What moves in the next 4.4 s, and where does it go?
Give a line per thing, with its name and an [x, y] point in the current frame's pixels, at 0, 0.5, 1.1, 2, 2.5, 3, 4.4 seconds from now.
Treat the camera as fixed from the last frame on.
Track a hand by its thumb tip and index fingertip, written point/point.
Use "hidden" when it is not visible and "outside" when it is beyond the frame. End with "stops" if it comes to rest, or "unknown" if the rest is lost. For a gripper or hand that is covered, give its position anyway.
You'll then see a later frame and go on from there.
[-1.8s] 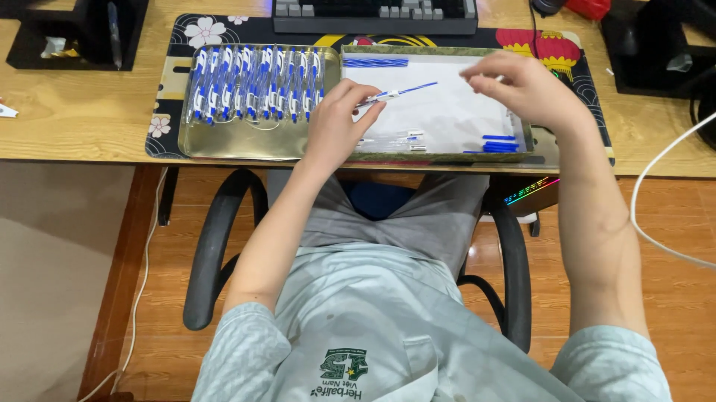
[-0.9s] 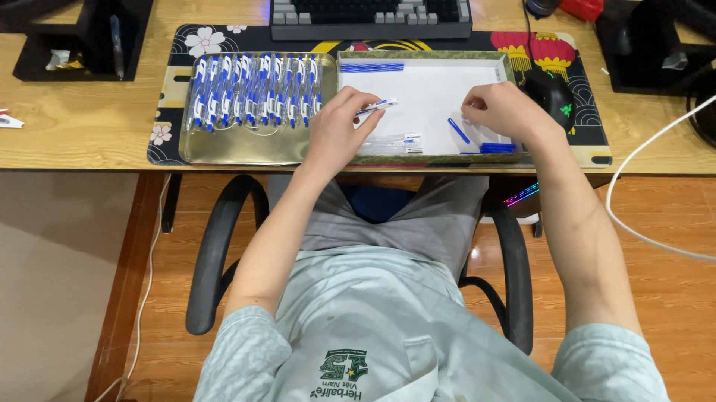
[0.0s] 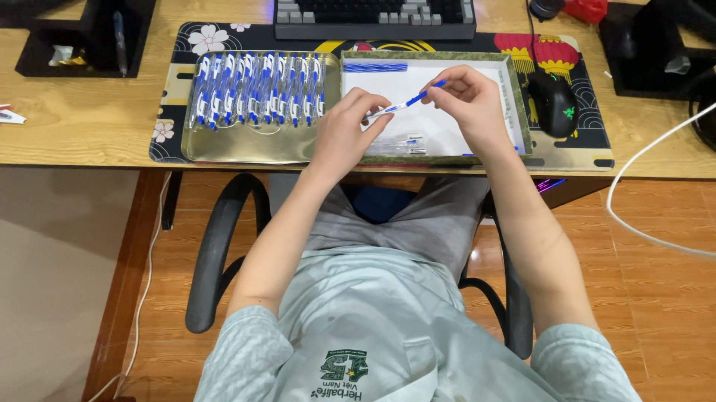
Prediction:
clear pen barrel with white clip: [383, 112] [382, 110] [385, 111] [410, 123] [416, 127] [411, 129] hidden
blue pen plunger: [424, 94] [422, 94] [424, 95] [435, 118] hidden hidden hidden
left hand: [390, 115]/[389, 106] [390, 112]/[388, 105] [391, 113]/[390, 104] [411, 124]/[411, 117] [413, 132]/[416, 122] [410, 134]/[412, 124] [317, 71]/[318, 72]
right hand: [428, 90]/[433, 84] [424, 96]/[424, 89] [423, 99]/[422, 94] [426, 117]/[433, 51] [421, 127]/[429, 59] [422, 128]/[421, 66] [416, 138]/[412, 132]

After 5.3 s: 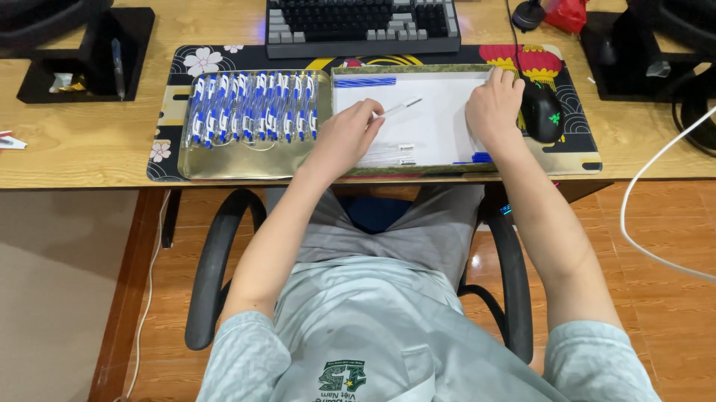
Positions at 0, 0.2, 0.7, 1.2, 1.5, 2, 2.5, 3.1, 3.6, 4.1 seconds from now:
clear pen barrel with white clip: [392, 111] [386, 107] [380, 168] [368, 167] [378, 179] [381, 188] [370, 178] [369, 182] [357, 176] [337, 173]
thin blue ink refill: hidden hidden hidden hidden hidden hidden hidden hidden [387, 103] [383, 141]
left hand: [381, 122]/[378, 117] [374, 123]/[375, 116] [363, 185]/[370, 170] [363, 187]/[367, 164] [376, 192]/[377, 182] [378, 195]/[380, 183] [370, 189]/[371, 179] [370, 192]/[373, 182] [357, 186]/[362, 170] [342, 178]/[339, 166]
right hand: [485, 92]/[487, 97] [481, 94]/[488, 96] [473, 86]/[479, 92] [457, 89]/[452, 96] [439, 117]/[432, 107] [405, 179]/[404, 172] [395, 123]/[387, 112] [377, 100]/[380, 97] [410, 111]/[409, 113] [408, 138]/[399, 133]

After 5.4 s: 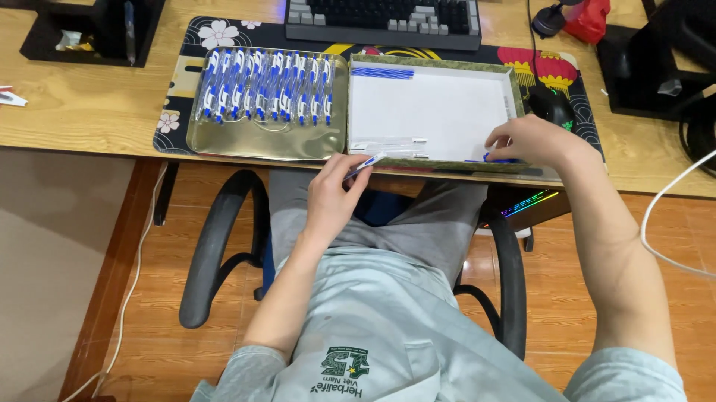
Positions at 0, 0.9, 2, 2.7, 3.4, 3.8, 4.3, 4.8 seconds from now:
clear pen barrel with white clip: [359, 169] [369, 169] [375, 170] [364, 173] stops
blue pen plunger: [492, 157] [468, 134] [410, 150] [385, 150] [332, 136] [338, 147] [337, 144] [341, 149]
black computer mouse: [552, 108] [552, 108] [552, 108] [552, 108] [549, 117] [566, 130] stops
left hand: [370, 170]/[369, 160] [375, 173]/[375, 163] [377, 175]/[378, 165] [373, 174]/[371, 160] [364, 171]/[320, 127] [359, 169]/[340, 143] [355, 165]/[337, 140] [357, 166]/[329, 126]
right hand: [487, 156]/[488, 148] [470, 129]/[465, 112] [417, 147]/[418, 135] [462, 123]/[457, 104] [544, 123]/[558, 102] [556, 134]/[574, 117] stops

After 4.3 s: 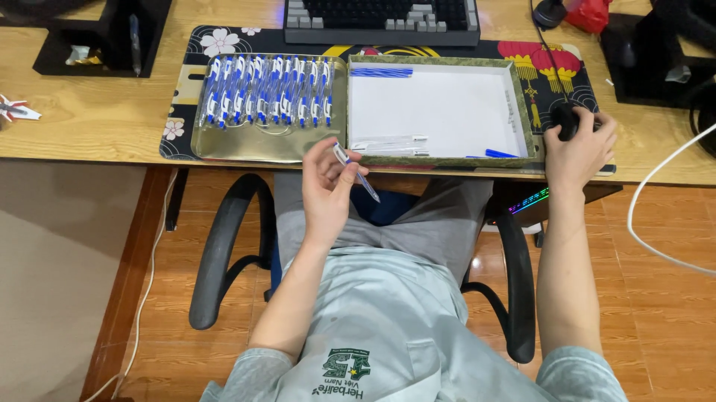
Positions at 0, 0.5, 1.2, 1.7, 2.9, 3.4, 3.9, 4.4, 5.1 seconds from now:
clear pen barrel with white clip: [357, 172] [360, 172] [359, 174] [370, 185] [292, 114] [301, 63] hidden hidden hidden
blue pen plunger: [335, 144] [338, 149] [336, 150] [358, 149] [285, 83] [306, 51] hidden hidden hidden
clear pen barrel with white clip: hidden hidden hidden hidden hidden hidden hidden [400, 139] [412, 86]
left hand: [353, 164]/[334, 141] [355, 165]/[325, 127] [351, 163]/[313, 124] [377, 179]/[359, 144] [297, 104]/[289, 86] [301, 70]/[300, 46] [309, 67]/[318, 65] [393, 137]/[390, 139] [405, 99]/[409, 89]
right hand: [559, 128]/[574, 113] [560, 129]/[575, 111] [561, 128]/[576, 110] [562, 128]/[577, 111] [561, 129]/[577, 112] [562, 129]/[577, 112] [562, 121]/[582, 109] [514, 96]/[513, 105] [462, 104]/[465, 108]

